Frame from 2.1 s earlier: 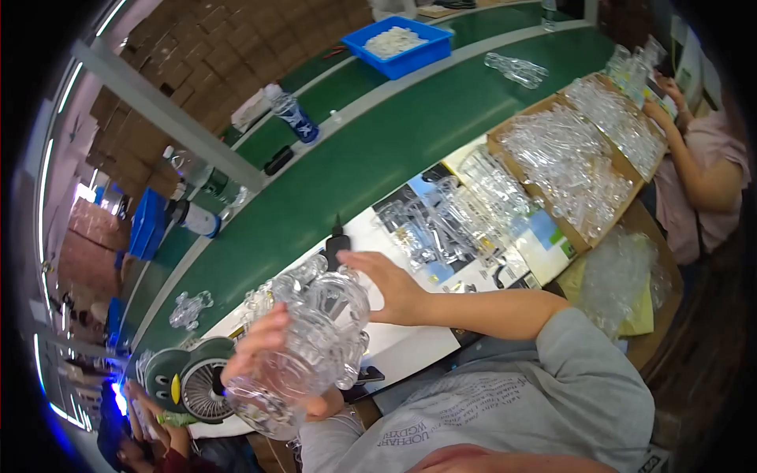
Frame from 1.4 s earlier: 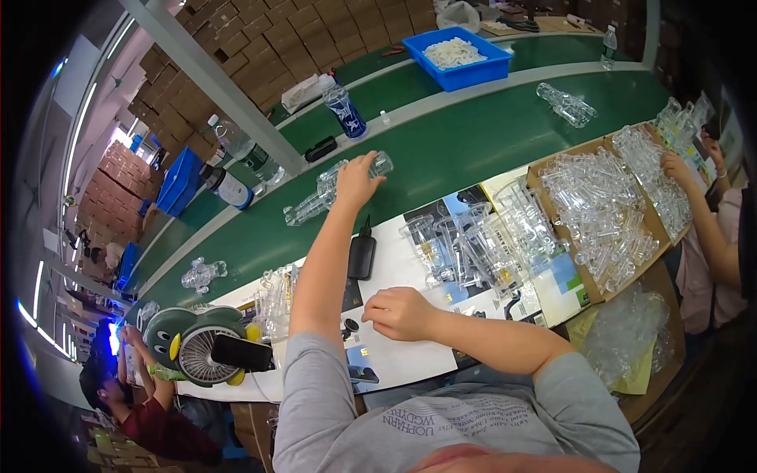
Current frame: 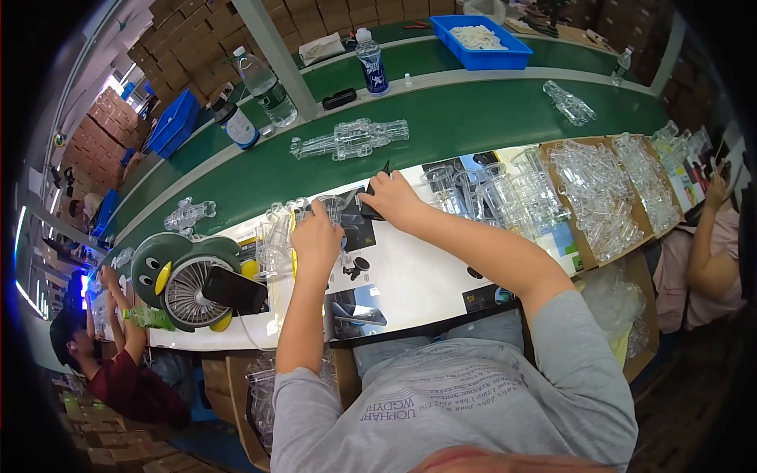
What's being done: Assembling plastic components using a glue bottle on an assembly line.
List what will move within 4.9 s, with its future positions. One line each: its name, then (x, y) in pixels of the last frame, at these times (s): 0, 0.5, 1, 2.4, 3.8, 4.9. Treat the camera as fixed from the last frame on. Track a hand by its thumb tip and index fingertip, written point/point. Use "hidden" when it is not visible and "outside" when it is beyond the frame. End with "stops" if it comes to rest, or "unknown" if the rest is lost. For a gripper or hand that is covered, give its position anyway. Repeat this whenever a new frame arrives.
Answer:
black glue bottle: (376, 197) (391, 191) (439, 183) (435, 197) (441, 197) (444, 196)
clear flanged tapered plastic part: (330, 216) (325, 209) (344, 203) (357, 208) stops
left hand: (338, 225)/(317, 214) (316, 204)/(315, 192) (363, 207)/(341, 190) (372, 208)/(356, 190) stops
right hand: (382, 203)/(366, 194) (389, 202)/(383, 173) (439, 185)/(435, 165) (436, 197)/(431, 177) (441, 196)/(438, 176) (443, 196)/(441, 174)

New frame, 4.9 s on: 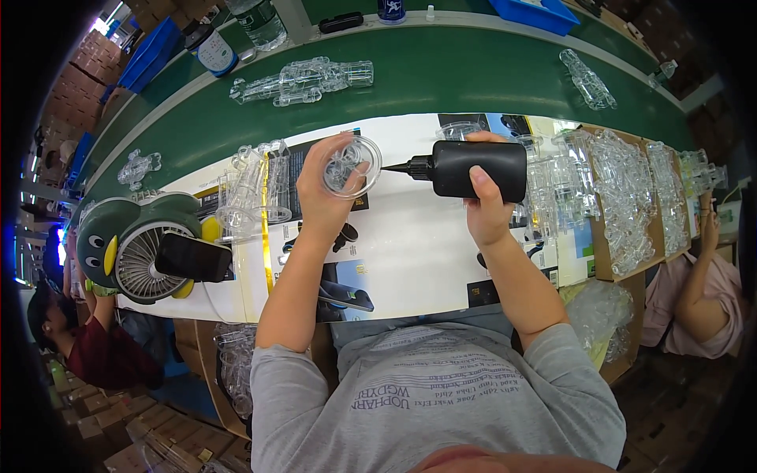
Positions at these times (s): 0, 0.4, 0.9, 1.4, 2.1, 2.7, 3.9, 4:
clear flanged tapered plastic part: (350, 167) (353, 169) (356, 171) (359, 174) (357, 175) (362, 178) (369, 179) (369, 179)
left hand: (366, 165)/(350, 140) (369, 167)/(355, 140) (369, 169)/(357, 142) (371, 171)/(363, 148) (369, 171)/(361, 149) (370, 173)/(367, 155) (370, 181)/(379, 157) (370, 181)/(378, 157)

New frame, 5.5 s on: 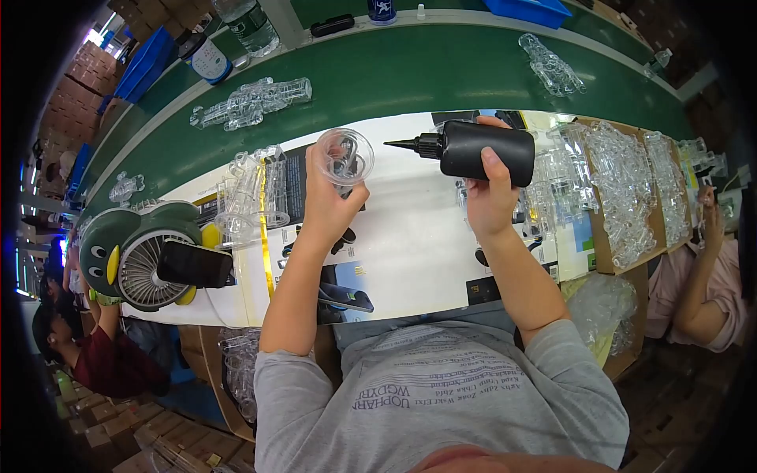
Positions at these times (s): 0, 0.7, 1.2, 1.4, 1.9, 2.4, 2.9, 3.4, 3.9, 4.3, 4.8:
black glue bottle: hidden (480, 157) (458, 172) (457, 173) (456, 172) (461, 168) (465, 166) (465, 167) (470, 162) stops
clear flanged tapered plastic part: (343, 157) (325, 151) (335, 166) (336, 167) (338, 168) (337, 169) (338, 170) stops
left hand: (359, 183)/(340, 138) (358, 164)/(315, 135) (360, 166)/(325, 151) (360, 166)/(325, 152) (359, 166)/(326, 153) (358, 167)/(326, 152) (361, 168)/(325, 153) (360, 167)/(325, 153) (362, 169)/(327, 152) stops

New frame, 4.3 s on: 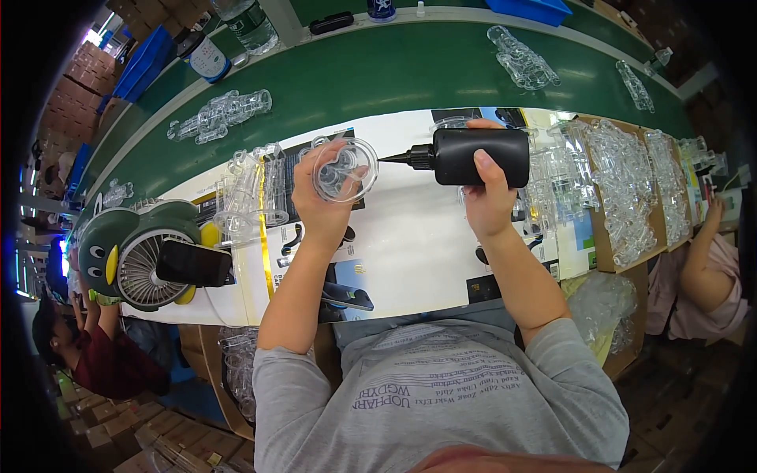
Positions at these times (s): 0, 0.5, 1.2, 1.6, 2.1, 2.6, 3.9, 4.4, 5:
black glue bottle: (475, 157) (474, 159) (474, 157) (473, 159) (474, 159) (478, 159) (481, 155) (464, 134) (362, 146)
clear flanged tapered plastic part: (344, 170) (344, 167) (342, 169) (342, 172) (344, 176) (351, 184) (364, 191) (329, 159) (311, 150)
left hand: (366, 168)/(333, 151) (364, 167)/(333, 148) (366, 169)/(337, 147) (367, 173)/(340, 152) (369, 178)/(343, 157) (372, 185)/(351, 164) (380, 195)/(369, 172) (350, 156)/(326, 144) (308, 144)/(291, 126)
right hand: (478, 157)/(470, 126) (476, 159)/(467, 127) (477, 157)/(468, 125) (476, 158)/(467, 127) (476, 157)/(467, 127) (478, 158)/(472, 126) (484, 156)/(476, 123) (453, 145)/(463, 110) (381, 146)/(357, 128)

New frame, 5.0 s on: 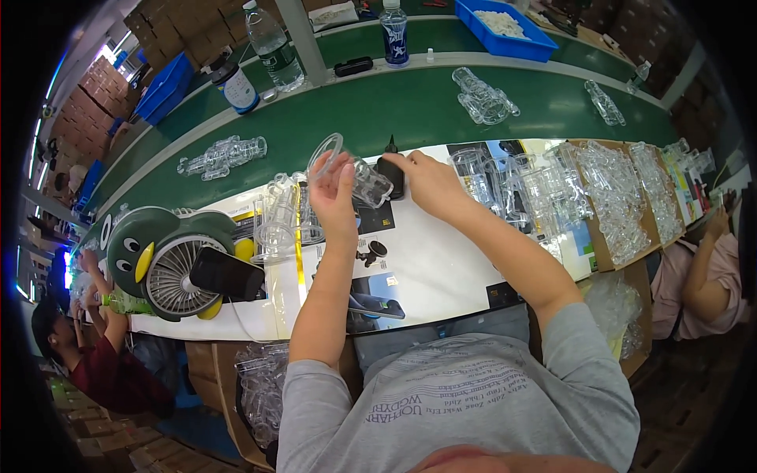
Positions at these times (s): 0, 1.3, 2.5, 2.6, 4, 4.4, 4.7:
clear flanged tapered plastic part: (351, 174) (480, 69) (414, 248) (412, 247) (413, 242) stops
clear plastic body with side tubes: (484, 97) (435, 77) (343, 193) (342, 193) (357, 187) (359, 187) (363, 189)
left hand: (350, 168)/(334, 152) (365, 161)/(372, 151) (265, 180)/(295, 150) (263, 181)/(294, 149) (294, 175)/(303, 150) (297, 177)/(308, 151) (299, 177)/(313, 152)
right hand: (407, 175)/(388, 159) (467, 80)/(463, 80) (413, 260)/(407, 258) (411, 257)/(408, 258) (411, 255)/(408, 248) stops

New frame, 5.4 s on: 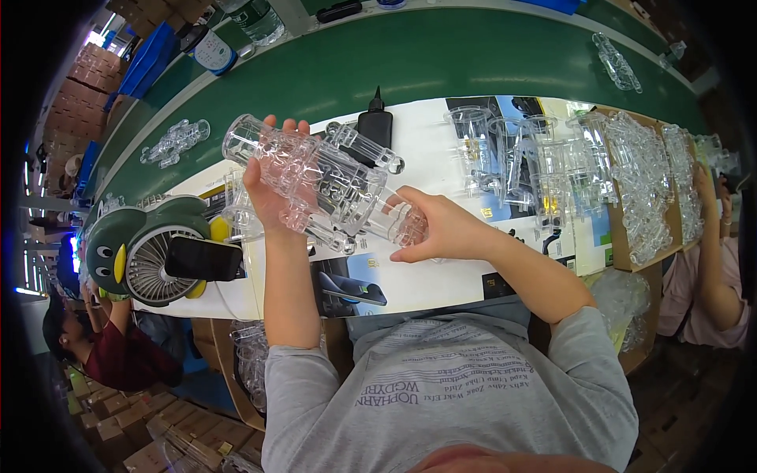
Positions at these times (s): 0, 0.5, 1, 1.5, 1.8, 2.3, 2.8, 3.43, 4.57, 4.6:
clear flanged tapered plastic part: (399, 222) (397, 230) (397, 232) (398, 230) (411, 205) (468, 44) (495, 48) (510, 44) (499, 43) (499, 43)
clear plastic body with side tubes: (310, 175) (309, 182) (310, 182) (308, 182) (312, 165) (409, 34) (432, 45) (449, 40) (421, 43) (421, 43)
left hand: (247, 160)/(270, 119) (254, 169)/(273, 128) (257, 169)/(277, 129) (256, 171)/(278, 129) (251, 155)/(277, 117) (265, 142)/(281, 118) (275, 140)/(290, 118) (282, 140)/(296, 119) (290, 176)/(270, 166) (292, 179)/(269, 170)
right hand: (399, 260)/(393, 216) (396, 260)/(392, 225) (397, 263)/(393, 231) (399, 258)/(390, 217) (408, 229)/(408, 171) (472, 66)/(471, 32) (495, 56)/(484, 35) (515, 46)/(501, 30) (396, 133)/(374, 103) (401, 134)/(388, 98)

